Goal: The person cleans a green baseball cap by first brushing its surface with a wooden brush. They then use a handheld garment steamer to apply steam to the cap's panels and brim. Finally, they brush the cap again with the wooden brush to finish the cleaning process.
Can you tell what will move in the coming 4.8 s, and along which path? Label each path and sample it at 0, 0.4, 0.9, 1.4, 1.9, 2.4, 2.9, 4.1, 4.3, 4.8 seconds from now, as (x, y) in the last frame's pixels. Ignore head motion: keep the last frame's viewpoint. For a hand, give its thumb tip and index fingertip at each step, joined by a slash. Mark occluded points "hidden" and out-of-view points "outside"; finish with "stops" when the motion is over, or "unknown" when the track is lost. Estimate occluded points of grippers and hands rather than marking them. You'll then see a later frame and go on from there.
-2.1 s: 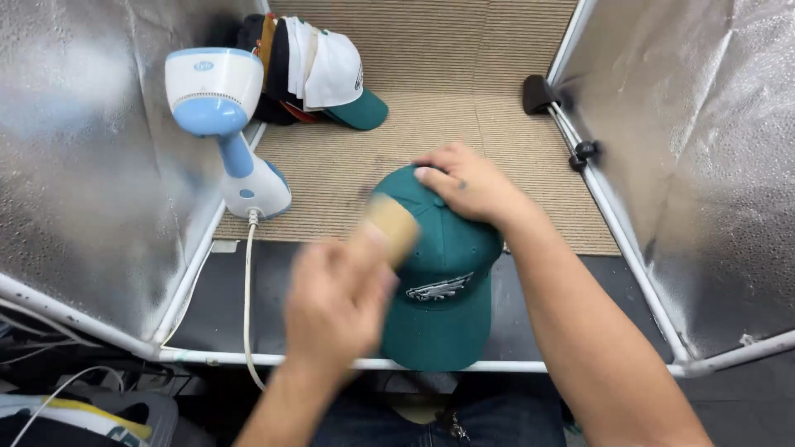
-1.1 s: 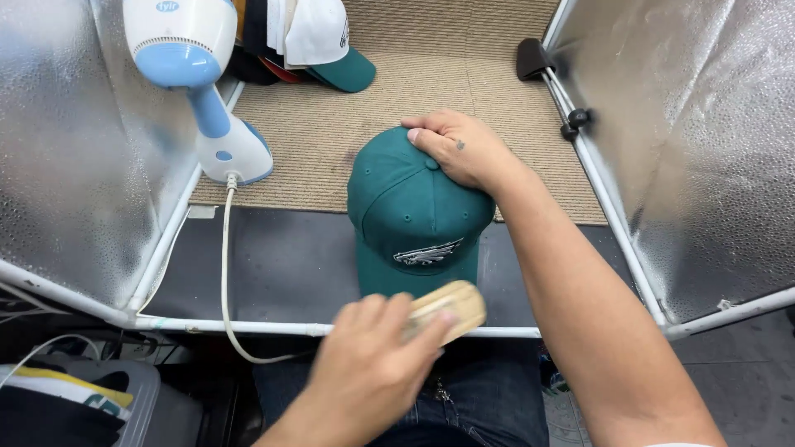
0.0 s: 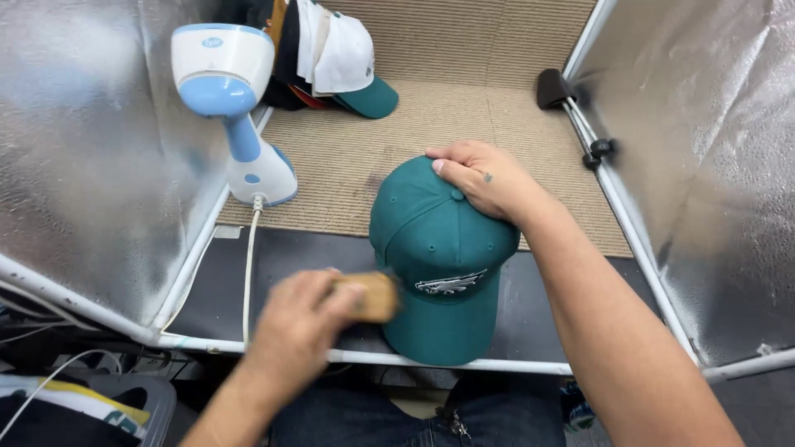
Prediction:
wooden brush: (356, 298) (397, 318) (376, 288) (401, 243) (473, 287) (433, 282) (364, 213) (452, 181) (364, 198) (388, 151)
left hand: (344, 308)/(357, 291) (389, 331)/(401, 316) (353, 297)/(384, 290) (404, 286)/(378, 254) (448, 309)/(479, 295) (420, 296)/(429, 285) (369, 227)/(351, 207) (454, 215)/(452, 180) (362, 211)/(360, 219) (391, 150)/(376, 168)
right hand: (440, 165)/(426, 156) (439, 163)/(425, 157) (440, 164)/(428, 157) (439, 161)/(425, 155) (436, 158)/(423, 150) (439, 160)/(428, 156) (438, 164)/(427, 159) (477, 240)/(473, 220) stops

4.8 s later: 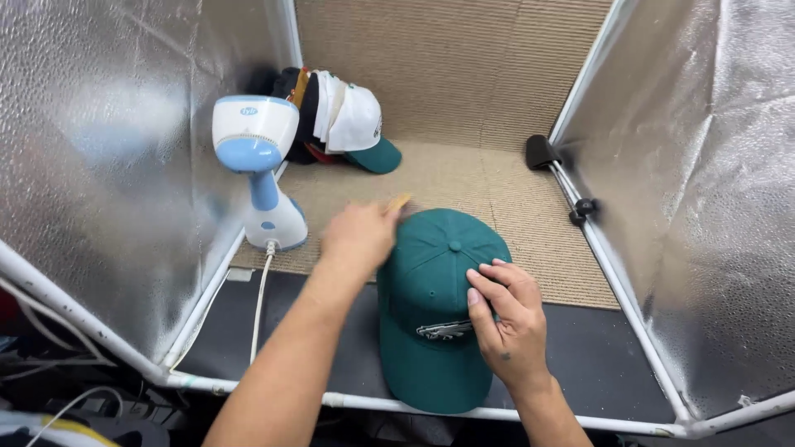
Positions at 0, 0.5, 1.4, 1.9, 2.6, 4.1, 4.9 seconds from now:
wooden brush: (395, 209) (369, 256) (442, 246) (458, 199) (453, 191) (487, 258) (512, 285)
left hand: (398, 208)/(383, 223) (365, 271)/(359, 283) (463, 269)/(446, 230) (463, 325)/(451, 300) (461, 326)/(451, 303) (418, 219)/(429, 209) (410, 219)/(422, 214)
right hand: (475, 293)/(469, 275) (473, 290)/(468, 274) (461, 288)/(446, 237) (468, 196)/(467, 216) (460, 194)/(462, 186) (493, 259)/(492, 232) (527, 303)/(535, 272)

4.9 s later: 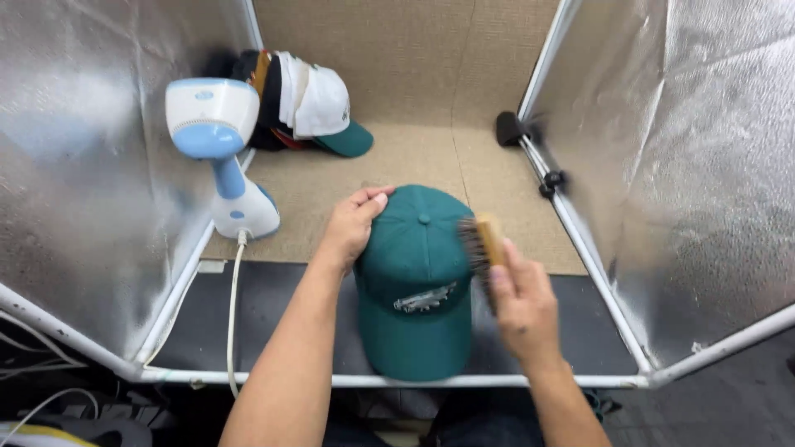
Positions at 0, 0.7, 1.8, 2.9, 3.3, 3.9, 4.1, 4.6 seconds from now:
wooden brush: (484, 256) (492, 285) (487, 255) (344, 335) (499, 313) (443, 315) (518, 261) (405, 215)
left hand: (383, 198)/(394, 192) (391, 194)/(396, 189) (380, 203)/(369, 191) (371, 207)/(375, 192) (370, 207)/(373, 191) (368, 207)/(373, 191) (369, 206)/(372, 191) (355, 201)/(355, 200)
right hand: (498, 273)/(506, 242) (499, 278)/(502, 269) (496, 250)/(492, 247) (347, 361)/(340, 332) (509, 342)/(504, 304) (459, 322)/(455, 294) (514, 292)/(537, 251) (424, 244)/(407, 213)

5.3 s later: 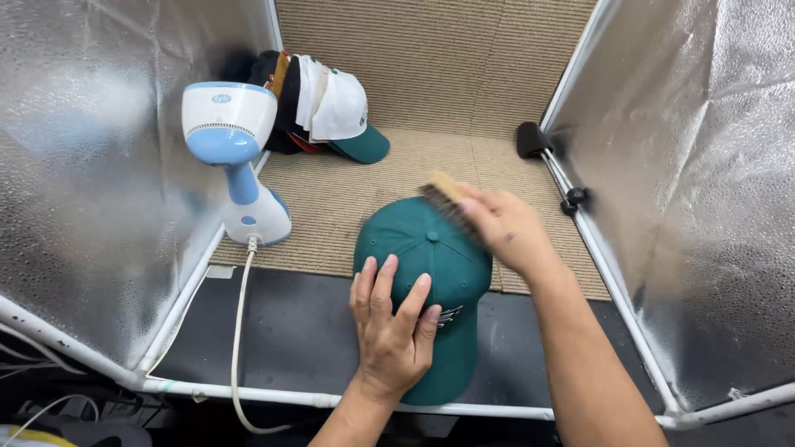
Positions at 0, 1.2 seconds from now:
wooden brush: (452, 204) (500, 289)
right hand: (465, 202)/(449, 184) (510, 286)/(510, 275)

